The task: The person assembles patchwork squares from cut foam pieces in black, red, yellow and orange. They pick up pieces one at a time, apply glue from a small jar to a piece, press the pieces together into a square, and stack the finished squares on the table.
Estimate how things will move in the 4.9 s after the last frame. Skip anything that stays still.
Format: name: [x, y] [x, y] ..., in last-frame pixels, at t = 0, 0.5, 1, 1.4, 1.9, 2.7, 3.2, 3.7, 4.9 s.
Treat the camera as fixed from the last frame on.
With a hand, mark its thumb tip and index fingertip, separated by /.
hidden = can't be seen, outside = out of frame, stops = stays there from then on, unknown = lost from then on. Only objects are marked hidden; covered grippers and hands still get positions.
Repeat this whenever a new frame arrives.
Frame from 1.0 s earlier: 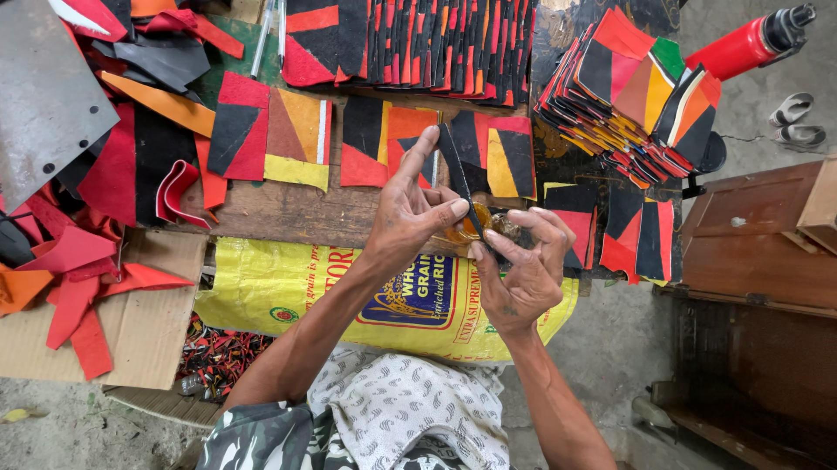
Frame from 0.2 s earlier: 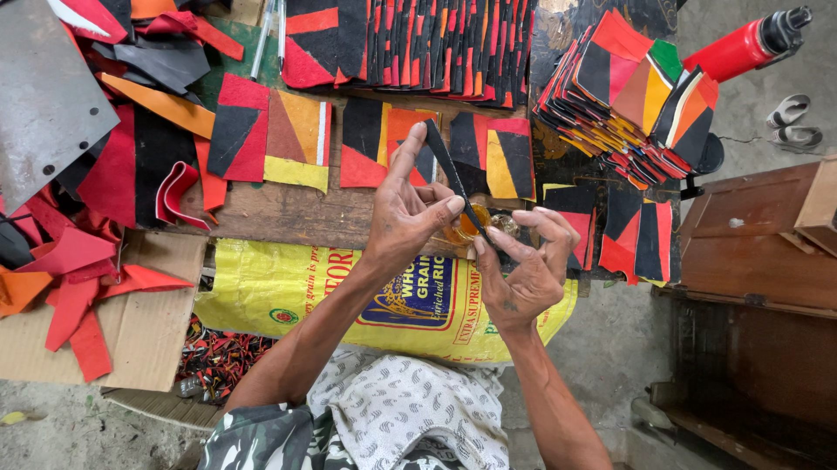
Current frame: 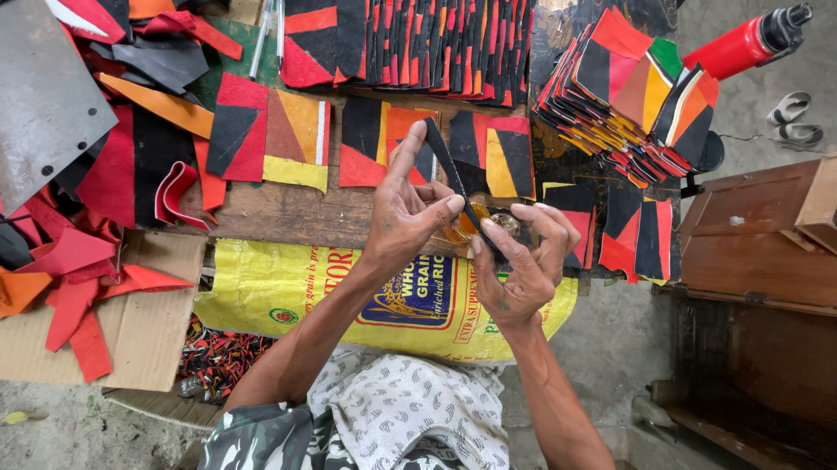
narrow black foam strip: [455, 180] [447, 181] [453, 226] [449, 237] [429, 244] [430, 237] [443, 239] [455, 237] [456, 237]
left hand: [458, 199]/[417, 122] [408, 160]/[390, 131] [403, 246]/[410, 179] [422, 260]/[437, 217] [422, 269]/[444, 228] [420, 254]/[433, 216] [433, 255]/[448, 212] [445, 253]/[461, 209] [446, 255]/[463, 210]
right hand: [475, 237]/[486, 227] [486, 231]/[504, 226] [504, 228]/[512, 205] [493, 232]/[496, 207] [524, 204]/[528, 185] [513, 249]/[487, 233] [511, 233]/[490, 226] [480, 243]/[494, 186] [480, 242]/[492, 186]

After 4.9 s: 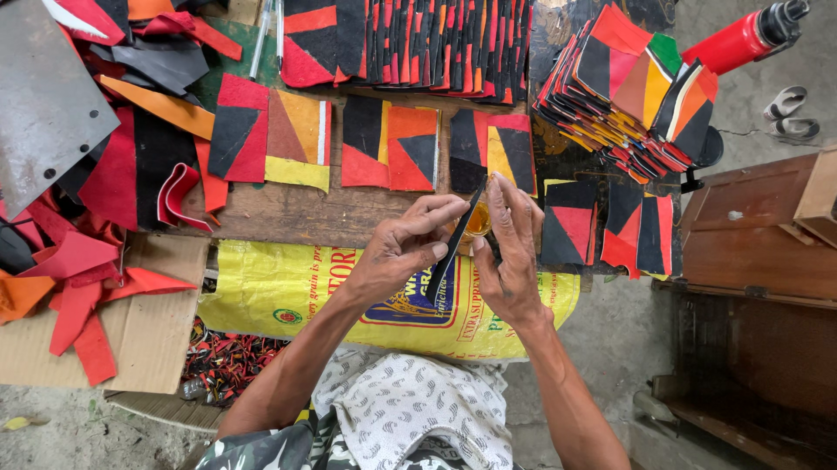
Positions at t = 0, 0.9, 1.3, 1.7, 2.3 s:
narrow black foam strip: [456, 235] [459, 227] [469, 207] [471, 197] [466, 184]
left hand: [447, 253]/[463, 208] [451, 242]/[463, 196] [457, 227]/[466, 171] [463, 222]/[468, 158] [463, 214]/[466, 145]
right hand: [480, 239]/[492, 184] [482, 237]/[478, 194] [484, 246]/[498, 191] [480, 244]/[486, 194] [474, 256]/[478, 208]

